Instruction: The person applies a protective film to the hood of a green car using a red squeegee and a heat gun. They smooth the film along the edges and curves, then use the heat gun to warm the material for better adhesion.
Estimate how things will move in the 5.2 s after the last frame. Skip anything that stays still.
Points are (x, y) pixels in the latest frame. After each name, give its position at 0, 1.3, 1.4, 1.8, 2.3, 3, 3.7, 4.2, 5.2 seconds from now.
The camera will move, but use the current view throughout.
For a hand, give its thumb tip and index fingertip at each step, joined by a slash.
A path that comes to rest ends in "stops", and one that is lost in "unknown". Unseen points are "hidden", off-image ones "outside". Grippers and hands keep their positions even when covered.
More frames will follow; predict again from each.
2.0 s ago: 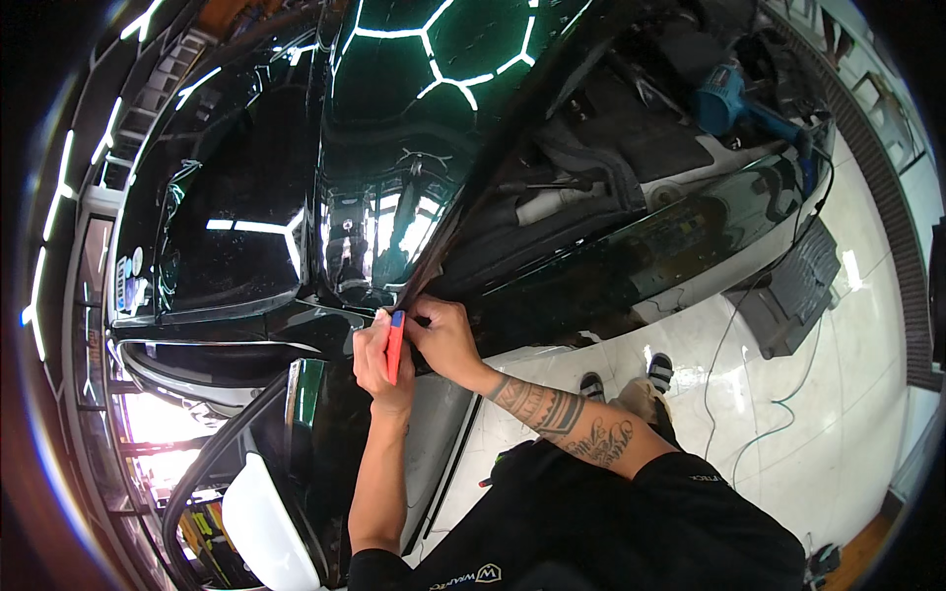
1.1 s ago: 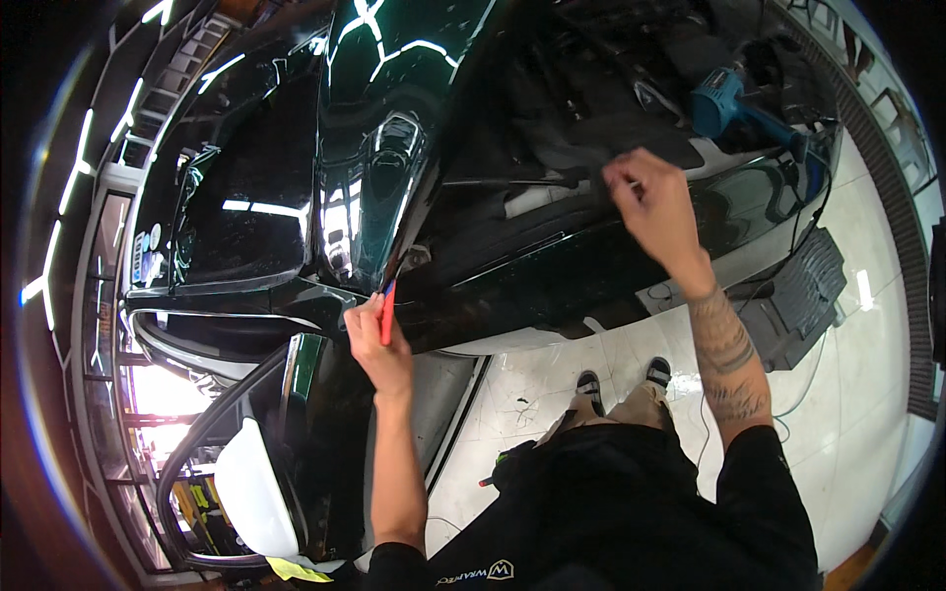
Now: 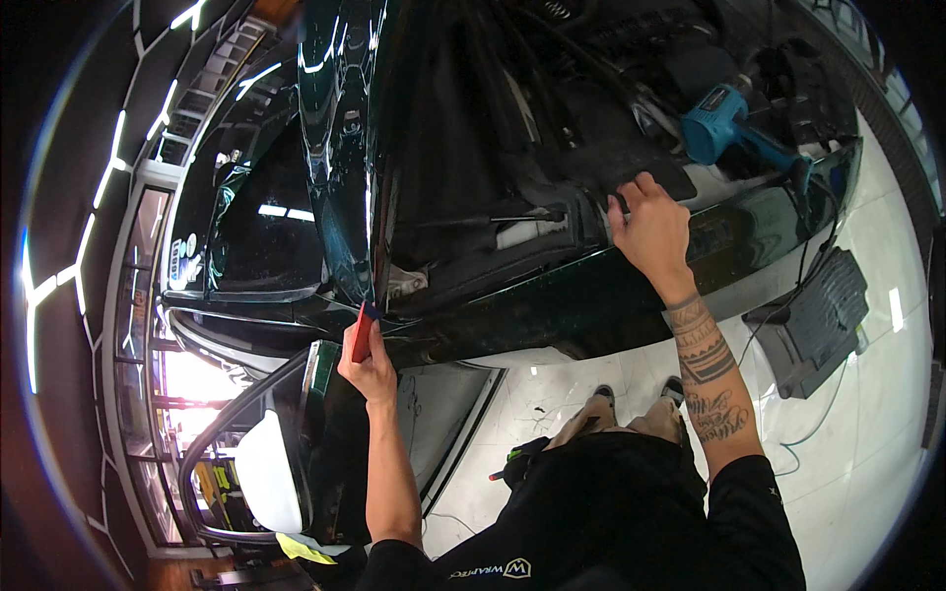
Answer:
red squeegee with blue felt edge: (364, 332) (354, 335) (344, 328) (330, 237) (339, 240) (311, 268) (339, 325) (357, 305) (392, 304)
left hand: (372, 325)/(368, 320) (372, 330)/(357, 307) (355, 323)/(329, 298) (347, 241)/(331, 207) (345, 258)/(350, 222) (320, 268)/(323, 239) (346, 322)/(342, 304) (368, 303)/(361, 292) (392, 301)/(378, 287)

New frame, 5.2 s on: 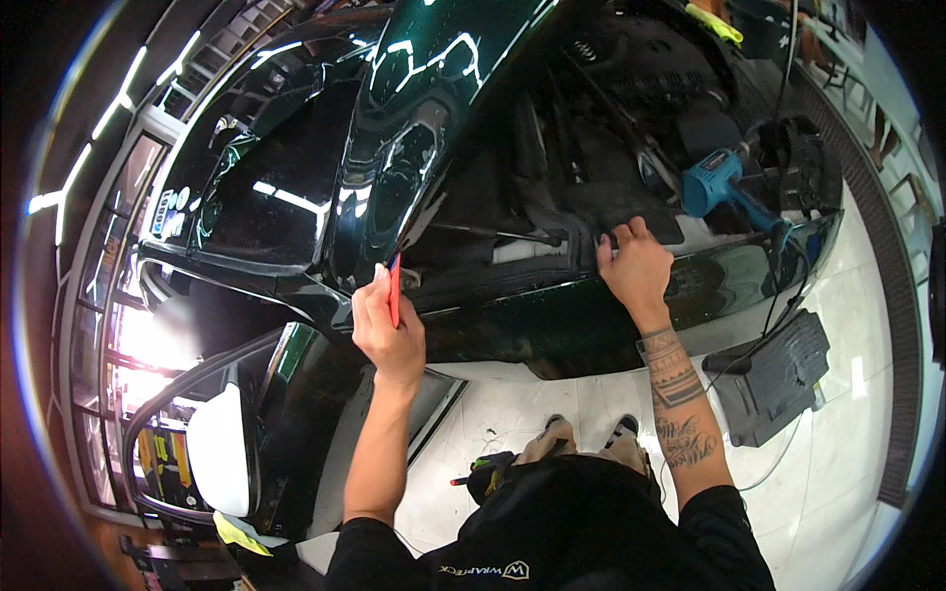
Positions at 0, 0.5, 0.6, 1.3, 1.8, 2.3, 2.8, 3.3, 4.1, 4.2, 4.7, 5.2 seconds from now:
red squeegee with blue felt edge: (395, 290) (356, 307) (355, 295) (364, 254) (377, 262) (407, 265) (347, 292) (376, 246) (435, 221) (453, 226) (352, 288) (389, 194)
left hand: (394, 287)/(386, 271) (367, 303)/(361, 291) (366, 290)/(362, 283) (379, 258)/(366, 244) (385, 266)/(377, 242) (399, 271)/(396, 251) (364, 291)/(358, 277) (390, 245)/(383, 229) (422, 223)/(423, 201) (437, 224)/(434, 202) (366, 284)/(357, 274) (408, 193)/(396, 191)
right hand: (606, 240)/(619, 238) (606, 236)/(619, 238) (607, 237)/(620, 237) (604, 239)/(617, 241) (605, 239)/(616, 240) (606, 243)/(620, 247) (612, 234)/(625, 234) (617, 237)/(630, 239) (593, 259)/(609, 262) stops

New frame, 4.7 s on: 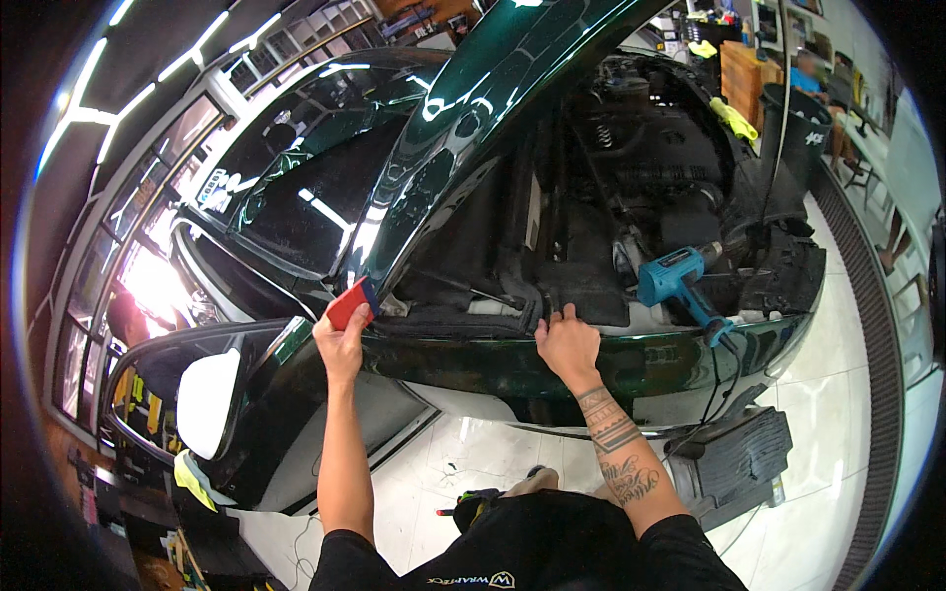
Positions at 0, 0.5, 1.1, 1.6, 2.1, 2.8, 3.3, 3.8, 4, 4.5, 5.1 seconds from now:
red squeegee with blue felt edge: (352, 304) (385, 250) (431, 221) (348, 250) (392, 201) (485, 63) outside outside (646, 133) hidden hidden
teal Makita heat gun: (676, 279) (676, 279) (676, 279) (676, 279) (676, 279) (676, 279) (676, 279) (676, 279) (676, 279) (680, 282) (739, 237)
left hand: (362, 304)/(358, 295) (396, 253)/(391, 249) (426, 228)/(427, 204) (364, 250)/(361, 231) (407, 203)/(397, 198) (512, 66)/(485, 59) outside outside (608, 155)/(693, 119) (481, 472)/(489, 474) (484, 440)/(493, 436)
right hand: (542, 323)/(557, 326) (543, 326)/(558, 330) (539, 329)/(553, 334) (537, 325)/(549, 329) (535, 325)/(547, 330) (533, 327)/(545, 333) (536, 325)/(548, 330) (538, 324)/(552, 325) (542, 320)/(552, 319) (693, 310)/(719, 293) (722, 289)/(726, 284)

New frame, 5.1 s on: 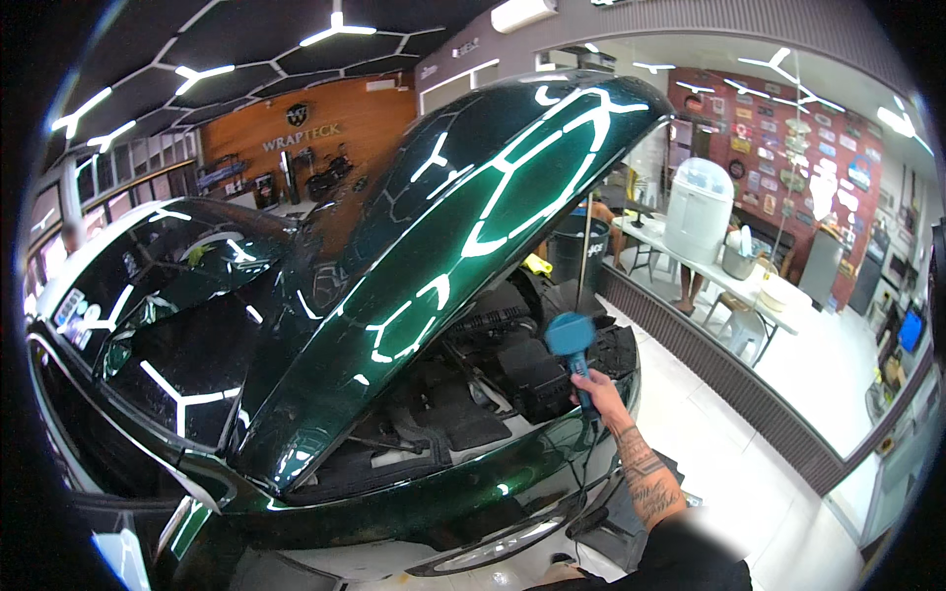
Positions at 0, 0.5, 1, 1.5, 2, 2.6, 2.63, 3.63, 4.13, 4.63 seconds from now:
teal Makita heat gun: (572, 341) (725, 289) (751, 230) (718, 214) (697, 224) (664, 271) (660, 273) (629, 309) (586, 340) (618, 306)
left hand: (425, 584)/(427, 581) (453, 562)/(451, 559) (489, 545)/(480, 540) (499, 565)/(485, 561) outside (409, 580)/(406, 565) (402, 566)/(397, 550) (404, 285)/(407, 265) (380, 331)/(379, 311) (396, 324)/(392, 296)
right hand: (573, 379)/(572, 376) (733, 328)/(703, 303) (757, 269)/(734, 233) (728, 255)/(701, 219) (709, 270)/(681, 236) (680, 318)/(642, 284) (678, 322)/(639, 289) (658, 351)/(614, 337) (622, 375)/(574, 368) (643, 349)/(604, 331)

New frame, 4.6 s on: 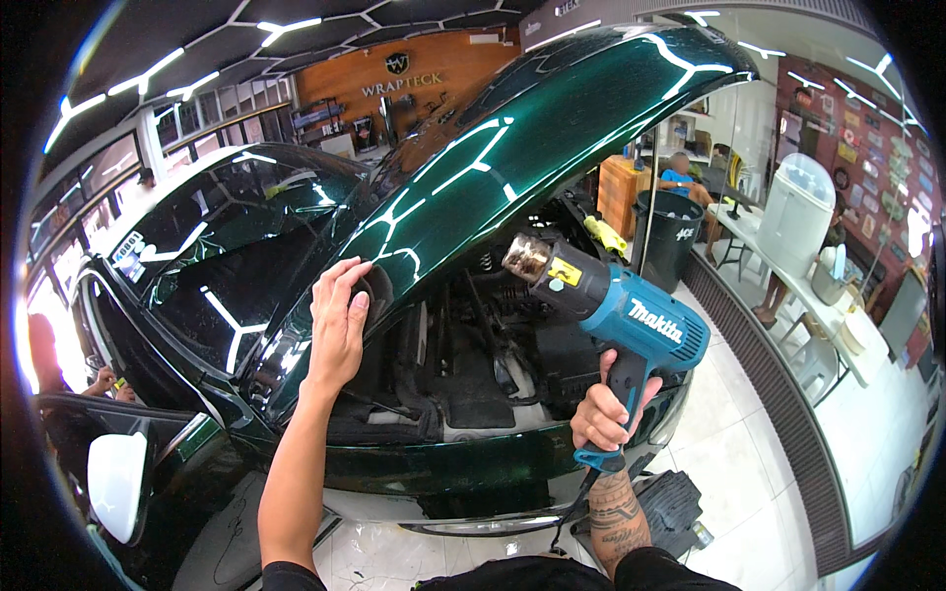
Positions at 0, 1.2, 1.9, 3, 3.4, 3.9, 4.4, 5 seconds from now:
teal Makita heat gun: (639, 319) (768, 219) (806, 223) (767, 462) (763, 468) (748, 466) (625, 389) (607, 362)
left hand: (360, 296)/(365, 266) (578, 53)/(567, 48) (679, 32)/(658, 31) (730, 63)/(711, 51) (717, 70)/(693, 58) (689, 82)/(665, 75) (590, 135)/(571, 138) (444, 577)/(438, 578)
right hand: (661, 379)/(608, 348) (773, 279)/(743, 223) (806, 278)/(780, 226) (760, 494)/(749, 469) (755, 502)/(744, 475) (741, 503)/(727, 474) (636, 427)/(650, 402) (619, 382)/(625, 358)

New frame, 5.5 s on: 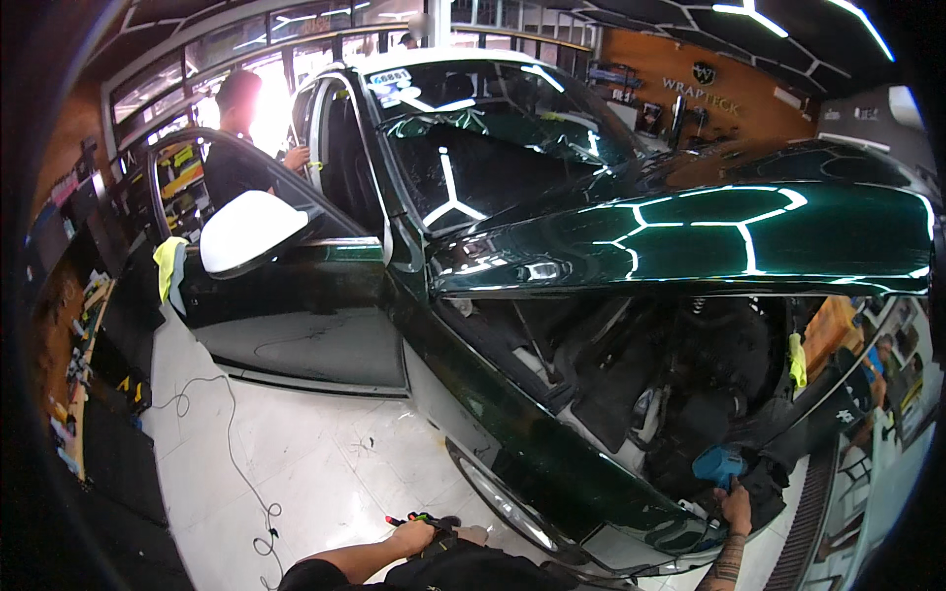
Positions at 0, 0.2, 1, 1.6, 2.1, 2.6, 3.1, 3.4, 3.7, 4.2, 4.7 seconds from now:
red squeegee with blue felt edge: hidden (426, 533) (673, 332) (753, 236) (738, 213) (844, 430) (755, 232) (810, 234) (855, 228) (922, 235) hidden
left hand: (431, 537)/(425, 536) (427, 536)/(422, 532) (695, 378)/(688, 312) (761, 261)/(750, 237) (743, 242)/(737, 221) (817, 408)/(847, 401) (764, 243)/(757, 229) (817, 245)/(809, 230) (862, 243)/(856, 229) (929, 251)/(923, 229) unknown

